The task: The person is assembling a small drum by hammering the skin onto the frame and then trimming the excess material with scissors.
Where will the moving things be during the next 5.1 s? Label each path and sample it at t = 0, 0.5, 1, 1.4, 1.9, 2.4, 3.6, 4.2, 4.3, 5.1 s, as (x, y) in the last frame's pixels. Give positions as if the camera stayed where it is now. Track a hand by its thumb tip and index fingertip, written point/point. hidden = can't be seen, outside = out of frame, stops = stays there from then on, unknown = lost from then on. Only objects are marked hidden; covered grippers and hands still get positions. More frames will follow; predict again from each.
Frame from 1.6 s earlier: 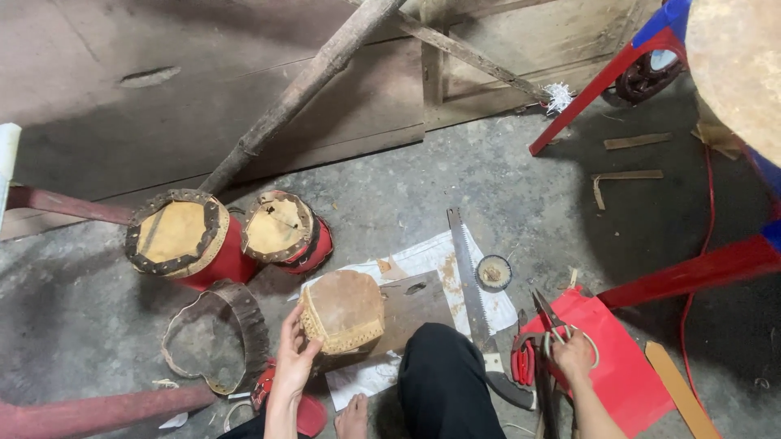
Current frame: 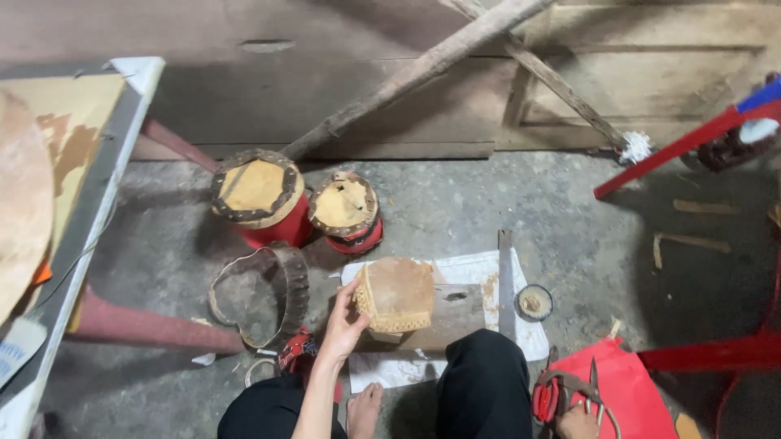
claw hammer: (564, 393) (558, 392) (606, 370) (495, 302) (362, 278) (354, 276) (366, 274) (577, 306) (606, 319) (577, 381)
small drum with tan skin and studded rim: (397, 296) (394, 293) (393, 293) (401, 288) (404, 281) (407, 279) (405, 282) (400, 291) (402, 293) (403, 298)
left hand: (369, 321)/(361, 280) (367, 317)/(358, 278) (368, 313)/(357, 275) (374, 311)/(366, 268) (375, 308)/(365, 267) (378, 309)/(366, 271) (374, 311)/(366, 270) (368, 303)/(363, 273) (370, 301)/(362, 274) (370, 309)/(367, 278)
right hand: (548, 414)/(566, 410) (360, 393)/(374, 384) (515, 391)/(522, 372) (502, 351)/(510, 291) (375, 311)/(371, 273) (367, 307)/(358, 266) (375, 309)/(375, 269) (575, 343)/(592, 306) (602, 356)/(624, 321) (568, 400)/(584, 382)

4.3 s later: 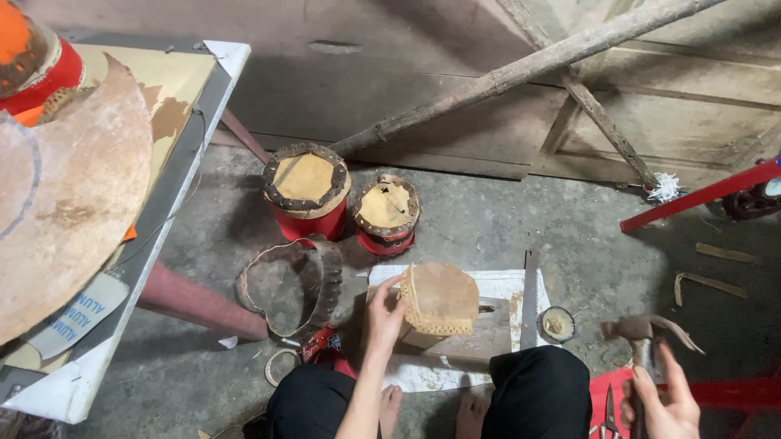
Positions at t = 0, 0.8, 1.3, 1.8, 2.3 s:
claw hammer: (642, 341) (591, 402) (573, 428) stops
right hand: (637, 377)/(659, 345) (582, 420)/(598, 404) outside/(570, 424) outside/(574, 422) (402, 416)/(405, 411)

